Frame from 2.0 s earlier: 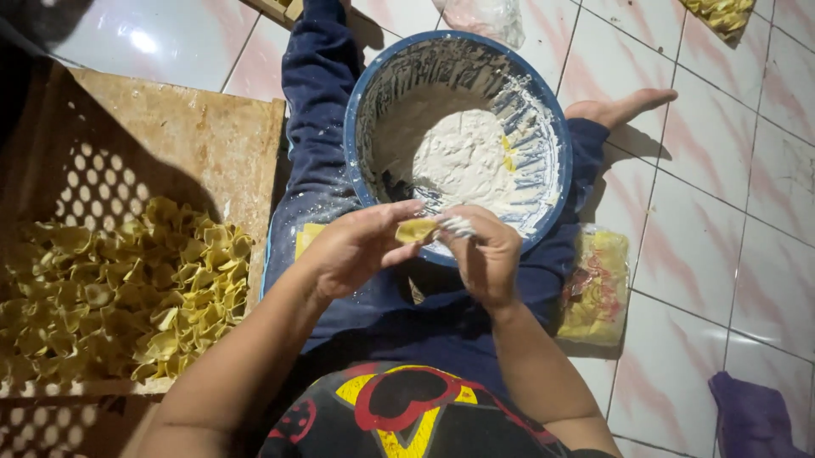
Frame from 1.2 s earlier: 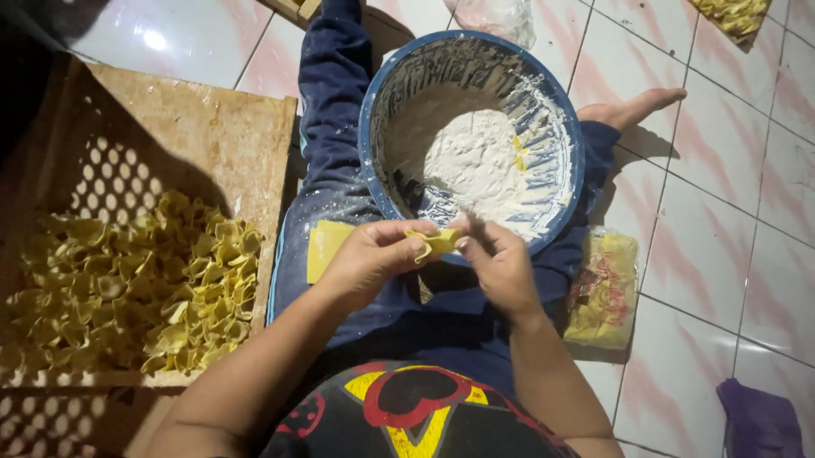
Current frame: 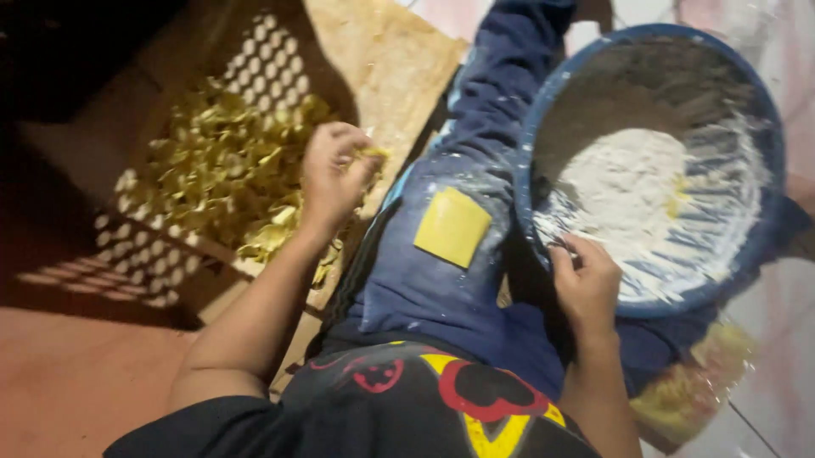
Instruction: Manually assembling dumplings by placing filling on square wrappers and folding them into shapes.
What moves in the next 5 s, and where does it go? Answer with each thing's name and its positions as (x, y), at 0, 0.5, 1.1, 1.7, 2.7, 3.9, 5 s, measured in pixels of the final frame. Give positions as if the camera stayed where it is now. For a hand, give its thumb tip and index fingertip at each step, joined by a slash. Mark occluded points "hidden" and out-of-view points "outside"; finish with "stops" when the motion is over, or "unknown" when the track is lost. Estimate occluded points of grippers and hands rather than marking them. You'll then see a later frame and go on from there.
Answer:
metal fork: (560, 244) (556, 262) (557, 259) (571, 195) (549, 202) (535, 200) (482, 210)
yellow dumpling wrapper: (452, 228) (452, 228) (452, 228) (435, 225) (473, 192) (460, 166) (450, 179)
left hand: (378, 159)/(369, 150) (263, 95)/(262, 97) (429, 216)/(432, 206) (434, 245)/(435, 249) (474, 197)/(478, 205) (460, 144)/(459, 147) (427, 138)/(453, 125)
right hand: (555, 253)/(557, 242) (528, 270)/(550, 255) (542, 264)/(554, 256) (585, 217)/(583, 212) (539, 216)/(543, 207) (539, 220)/(530, 211) (499, 227)/(485, 230)

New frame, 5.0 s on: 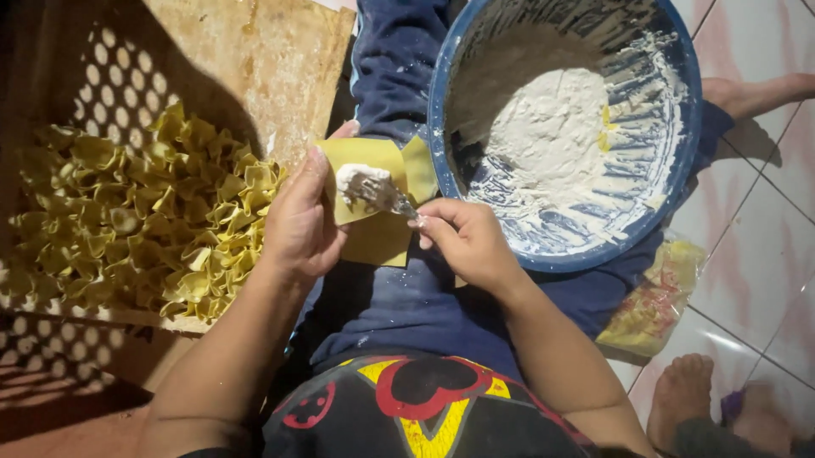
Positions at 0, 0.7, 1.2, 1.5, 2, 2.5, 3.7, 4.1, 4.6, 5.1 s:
metal fork: (402, 206) (416, 215) (444, 210) (417, 222) (471, 184) (465, 190) (528, 175) (499, 147) (470, 168) (464, 178)
yellow dumpling wrapper: (365, 179) (416, 171) (395, 213) (407, 202) (426, 218) (427, 218) hidden hidden hidden hidden
yellow dumpling wrapper: (419, 169) (419, 169) (419, 169) (419, 169) (419, 169) (419, 169) (419, 169) (416, 162) (373, 175) (442, 167)
left hand: (316, 149)/(346, 125) (380, 167)/(401, 201) (392, 204)/(412, 191) (404, 203)/(410, 189) (419, 213)/(419, 197) (422, 215)/(422, 201) (310, 166)/(319, 125) (402, 195)/(402, 205) (322, 179)/(326, 174) (405, 152)/(424, 144)
right hand: (424, 220)/(411, 226) (425, 201)/(419, 202) (430, 209)/(424, 208) (417, 209)/(413, 207) (452, 200)/(442, 204) (445, 211)/(435, 202) (536, 191)/(534, 183) (511, 167)/(512, 155) (476, 184)/(471, 181) (475, 210)/(475, 187)

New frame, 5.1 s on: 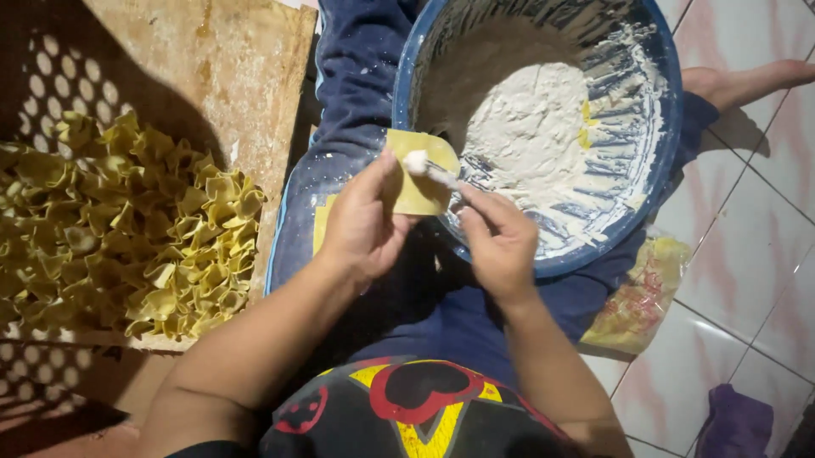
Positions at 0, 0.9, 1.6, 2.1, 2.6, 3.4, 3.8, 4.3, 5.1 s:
metal fork: (448, 181) (445, 206) (474, 211) (503, 203) (458, 204) (476, 206) (503, 183) (488, 134) (462, 156)
yellow dumpling wrapper: (420, 173) (437, 188) (430, 211) (449, 214) (445, 214) hidden hidden hidden hidden
yellow dumpling wrapper: hidden hidden hidden hidden (351, 233) (351, 233) (351, 233) (365, 223) (339, 209)
left hand: (388, 157)/(408, 148) (420, 183)/(443, 174) (421, 205)/(428, 186) (434, 207)/(441, 194) (436, 228)/(442, 200) (116, 151)/(97, 140) (161, 166)/(142, 167) (373, 259)/(370, 254) (330, 221)/(337, 223)
right hand: (460, 213)/(460, 189) (427, 199)/(441, 191) (440, 201)/(440, 198) (468, 210)/(465, 203) (440, 215)/(451, 208) (473, 224)/(462, 206) (509, 203)/(506, 186) (502, 149)/(498, 145) (462, 162)/(459, 158)

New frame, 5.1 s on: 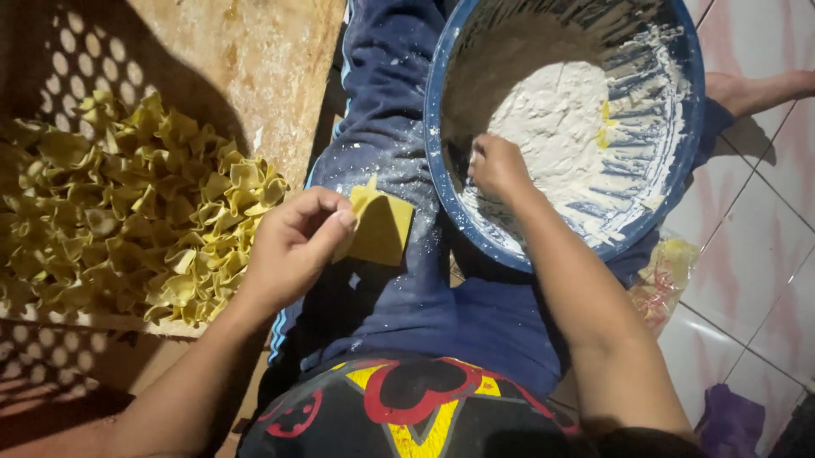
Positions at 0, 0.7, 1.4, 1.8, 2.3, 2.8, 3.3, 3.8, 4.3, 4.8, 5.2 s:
metal fork: (475, 155) (471, 163) (485, 156) (463, 187) (477, 209) (478, 216) (465, 232) (508, 187) (459, 213) (517, 165) (520, 164)
yellow dumpling wrapper: (357, 210) (443, 174) (395, 149) (425, 163) (437, 189) (428, 218) (438, 206) (453, 213) (441, 221) (280, 145) (280, 153)
left hand: (346, 221)/(353, 223) (445, 197)/(445, 195) (374, 138)/(378, 126) (388, 146)/(413, 146) (403, 156)/(425, 165) (436, 180)/(454, 179) (447, 215)/(449, 193) (446, 216)/(444, 191) (450, 227)/(451, 207) (277, 156)/(266, 154) (404, 192)/(405, 185)
right hand: (474, 161)/(471, 157) (452, 190)/(468, 169) (485, 185)/(482, 172) (474, 203)/(475, 198) (466, 203)/(465, 192) (451, 213)/(451, 203) (442, 222)/(446, 210) (472, 203)/(467, 197) (448, 212)/(450, 211) (525, 195)/(515, 171) (533, 184)/(536, 175)

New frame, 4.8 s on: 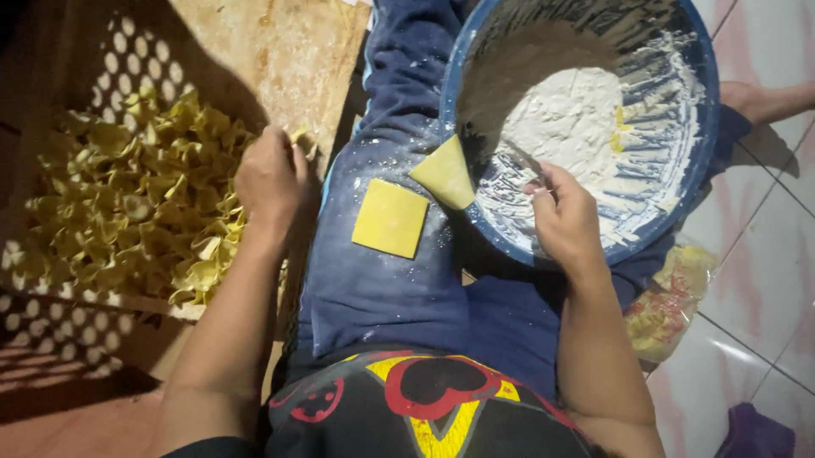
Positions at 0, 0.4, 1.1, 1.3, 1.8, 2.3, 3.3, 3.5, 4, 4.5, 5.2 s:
metal fork: (532, 165) (536, 167) (492, 184) (504, 165) (481, 179) (519, 158) (510, 223) (503, 228) (522, 234) (530, 237) (489, 216)
yellow dumpling wrapper: (444, 173) (444, 173) (468, 147) (417, 140) (430, 154) (421, 153) (466, 186) (501, 196) (507, 234) (508, 243) (478, 229)
left hand: (296, 151)/(286, 149) (418, 188)/(419, 181) (443, 167)/(450, 159) (380, 121)/(386, 132) (391, 135)/(413, 130) (387, 137)/(404, 129) (435, 155)/(456, 156) (462, 172)/(472, 189) (483, 218)/(491, 207) (481, 226)/(481, 213) (472, 242)/(478, 216)
right hand: (539, 196)/(530, 172) (548, 187)/(552, 179) (510, 182)/(500, 184) (517, 183)/(510, 173) (508, 200)/(497, 191) (527, 180)/(526, 168) (481, 225)/(495, 197) (499, 232)/(496, 215) (509, 231)/(509, 230) (523, 235)/(525, 218) (480, 228)/(473, 228)

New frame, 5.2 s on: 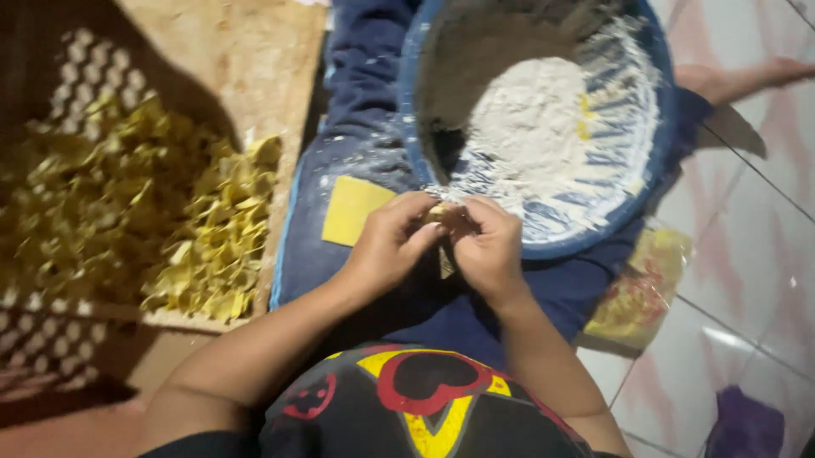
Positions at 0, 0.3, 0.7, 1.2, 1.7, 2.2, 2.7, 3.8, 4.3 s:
metal fork: (456, 202) (481, 146) (488, 149) (462, 153) (455, 161) (412, 163) (399, 194) (496, 167) (459, 168)
yellow dumpling wrapper: (441, 212) (258, 145) (243, 147) (224, 128) stops
yellow dumpling wrapper: (354, 211) (354, 211) (354, 211) (354, 211) (351, 207) (363, 181) (312, 161) (357, 167) (417, 170)
left hand: (441, 229)/(444, 203) (271, 159)/(268, 135) (260, 142)/(250, 128) (364, 250)/(360, 249) (367, 245)/(364, 244) (369, 195)/(370, 197) (262, 143)/(287, 131) (317, 141)/(346, 135) (379, 142)/(407, 141)
right hand: (448, 216)/(441, 215) (494, 186)/(480, 165) (501, 179)/(499, 164) (478, 171)/(471, 163) (465, 166)/(458, 159) (397, 197)/(407, 177) (385, 216)/(394, 199) (511, 174)/(505, 177) (468, 188)/(460, 167)

